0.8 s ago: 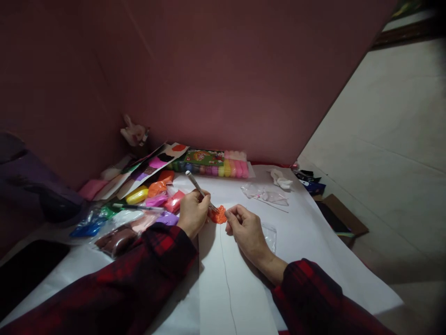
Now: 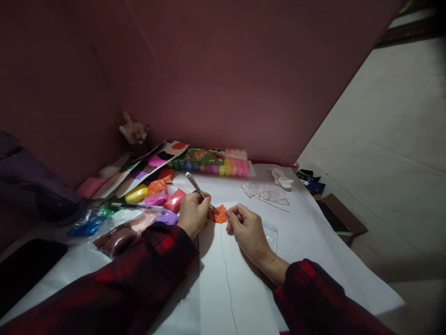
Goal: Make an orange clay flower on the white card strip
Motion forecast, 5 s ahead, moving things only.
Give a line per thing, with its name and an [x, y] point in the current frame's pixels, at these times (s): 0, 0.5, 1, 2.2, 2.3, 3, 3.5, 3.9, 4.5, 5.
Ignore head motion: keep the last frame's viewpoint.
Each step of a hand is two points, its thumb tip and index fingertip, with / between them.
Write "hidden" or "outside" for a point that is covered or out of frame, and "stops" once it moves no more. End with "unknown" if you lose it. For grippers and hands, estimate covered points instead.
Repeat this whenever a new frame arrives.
white-handled metal fork: [200, 192] [198, 190] [194, 185] [199, 187] [199, 186] [214, 192] [261, 179] [232, 182] [230, 189] [231, 191]
left hand: [212, 196]/[212, 200] [208, 195]/[208, 195] [204, 189]/[204, 190] [209, 192]/[210, 195] [209, 191]/[209, 194] [226, 196]/[226, 201] [228, 263]/[230, 269] [233, 269]/[230, 274] [234, 267]/[230, 270] [234, 266]/[230, 271]
right hand: [227, 210]/[227, 221] [228, 210]/[227, 221] [228, 210]/[227, 222] [227, 210]/[227, 222] [228, 210]/[227, 221] [236, 209]/[235, 203] [238, 194]/[240, 199] [219, 195]/[222, 198] [218, 205]/[219, 209] [219, 203]/[218, 207]

